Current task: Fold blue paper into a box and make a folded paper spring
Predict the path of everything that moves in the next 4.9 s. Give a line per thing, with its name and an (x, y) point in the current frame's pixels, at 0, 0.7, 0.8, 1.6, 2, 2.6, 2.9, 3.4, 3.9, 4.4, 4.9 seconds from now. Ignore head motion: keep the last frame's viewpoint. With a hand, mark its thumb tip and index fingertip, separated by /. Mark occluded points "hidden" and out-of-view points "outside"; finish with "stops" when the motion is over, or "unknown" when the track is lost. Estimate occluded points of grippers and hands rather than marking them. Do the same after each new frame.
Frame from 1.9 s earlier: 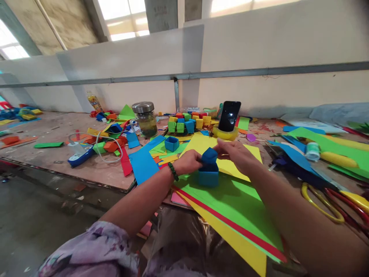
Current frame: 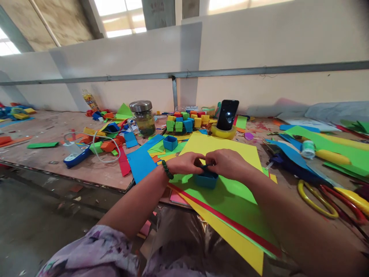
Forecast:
blue paper box: (206, 176) (206, 160) (207, 162) (212, 154) (211, 154) (208, 148) (206, 148) (206, 147) (217, 153) (210, 154) (205, 152)
left hand: (203, 173)/(211, 161) (203, 141)/(210, 153) (204, 143)/(212, 155) (209, 142)/(210, 142) (215, 168)/(209, 137) (213, 162)/(208, 140) (210, 161)/(206, 141) (207, 160)/(206, 139) (214, 168)/(213, 136) (213, 160)/(208, 139) (202, 156)/(207, 145)
right hand: (211, 167)/(209, 168) (210, 152)/(208, 152) (212, 153)/(211, 154) (218, 151)/(217, 152) (217, 148)/(218, 153) (229, 136)/(226, 138) (218, 163)/(212, 159) (220, 149)/(220, 148) (224, 153)/(216, 140) (215, 152)/(214, 139) (211, 151)/(211, 139)

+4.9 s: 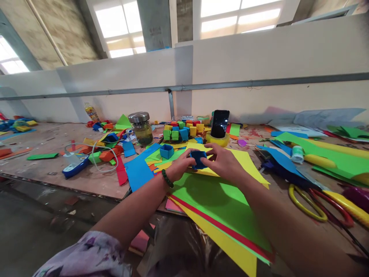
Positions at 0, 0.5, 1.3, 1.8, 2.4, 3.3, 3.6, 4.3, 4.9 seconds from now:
blue paper box: (198, 159) (196, 163) (202, 160) (206, 161) (204, 162) (198, 164) (197, 170) (197, 173) (200, 177)
left hand: (196, 163)/(200, 152) (194, 165)/(199, 159) (198, 162)/(200, 146) (203, 165)/(205, 151) (197, 164)/(203, 151) (201, 158)/(198, 152) (192, 160)/(195, 157) (185, 179)/(190, 180) (189, 187)/(197, 188)
right hand: (204, 158)/(204, 147) (201, 164)/(199, 152) (207, 157)/(205, 146) (210, 157)/(208, 155) (207, 163)/(205, 149) (214, 154)/(206, 151) (212, 174)/(203, 178) (208, 175)/(205, 181) (207, 179)/(209, 185)

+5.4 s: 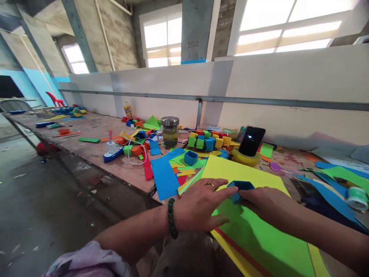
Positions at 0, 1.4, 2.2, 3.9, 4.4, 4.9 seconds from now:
blue paper box: hidden (238, 205) (229, 204) (228, 209) (183, 164) (170, 168)
left hand: (230, 219)/(235, 187) (241, 230)/(227, 191) (241, 219)/(223, 184) (231, 221)/(218, 183) (190, 172)/(177, 153) (206, 210)/(193, 175)

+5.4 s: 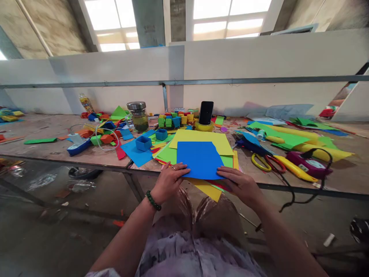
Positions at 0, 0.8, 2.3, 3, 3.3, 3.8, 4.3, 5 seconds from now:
blue paper sheet: (199, 160) (200, 157) (203, 157) (203, 153) stops
left hand: (184, 177)/(191, 171) (182, 165)/(182, 170) (195, 175)/(198, 173) (206, 172)/(204, 174) (201, 171)/(200, 173) (199, 166)/(195, 171) (199, 166)/(191, 173) (193, 169)/(195, 168)
right hand: (224, 178)/(216, 174) (223, 166)/(225, 167) (217, 176)/(210, 174) (212, 172)/(209, 173) (214, 172)/(212, 172) (215, 166)/(216, 171) (216, 165)/(222, 172) (217, 170)/(215, 170)

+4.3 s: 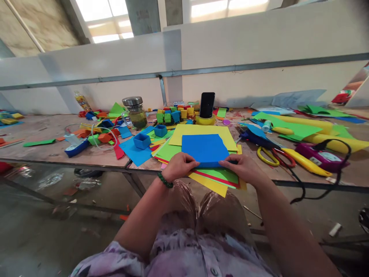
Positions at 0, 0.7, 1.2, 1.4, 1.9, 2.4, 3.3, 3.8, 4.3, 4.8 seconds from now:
blue paper sheet: (205, 151) (207, 150) (206, 151) (207, 151) (209, 151) (222, 150) (222, 150) (223, 150) (222, 149) (205, 151)
stack of colored paper sheets: (205, 155) (205, 155) (205, 155) (205, 155) (206, 156) (217, 155) (214, 154) stops
left hand: (200, 164)/(192, 172) (194, 167)/(197, 166) (196, 168)/(198, 166) (198, 170)/(198, 167) (190, 155)/(178, 143) (193, 152)/(186, 141) unknown
right hand: (218, 162)/(225, 169) (220, 168)/(218, 167) (219, 169)/(217, 167) (219, 170)/(217, 167) (222, 172)/(220, 169) (235, 172)/(233, 170) (236, 173)/(233, 170) (235, 172)/(233, 169) (236, 170)/(233, 169) (220, 170)/(215, 170)

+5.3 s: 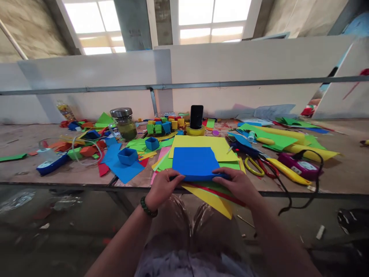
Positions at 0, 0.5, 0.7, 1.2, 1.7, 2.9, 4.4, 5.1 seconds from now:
left hand: (185, 175)/(182, 183) (184, 170)/(185, 171) (184, 172)/(188, 172) (188, 179)/(187, 182) (199, 180)/(198, 183) (196, 181)/(195, 185) (191, 175)/(184, 181) (192, 176)/(182, 182)
right hand: (212, 178)/(211, 176) (214, 173)/(213, 173) (217, 175)/(214, 175) (215, 180)/(214, 183) (205, 181)/(204, 183) (205, 181)/(207, 185) (206, 175)/(217, 182) (207, 174)/(220, 181)

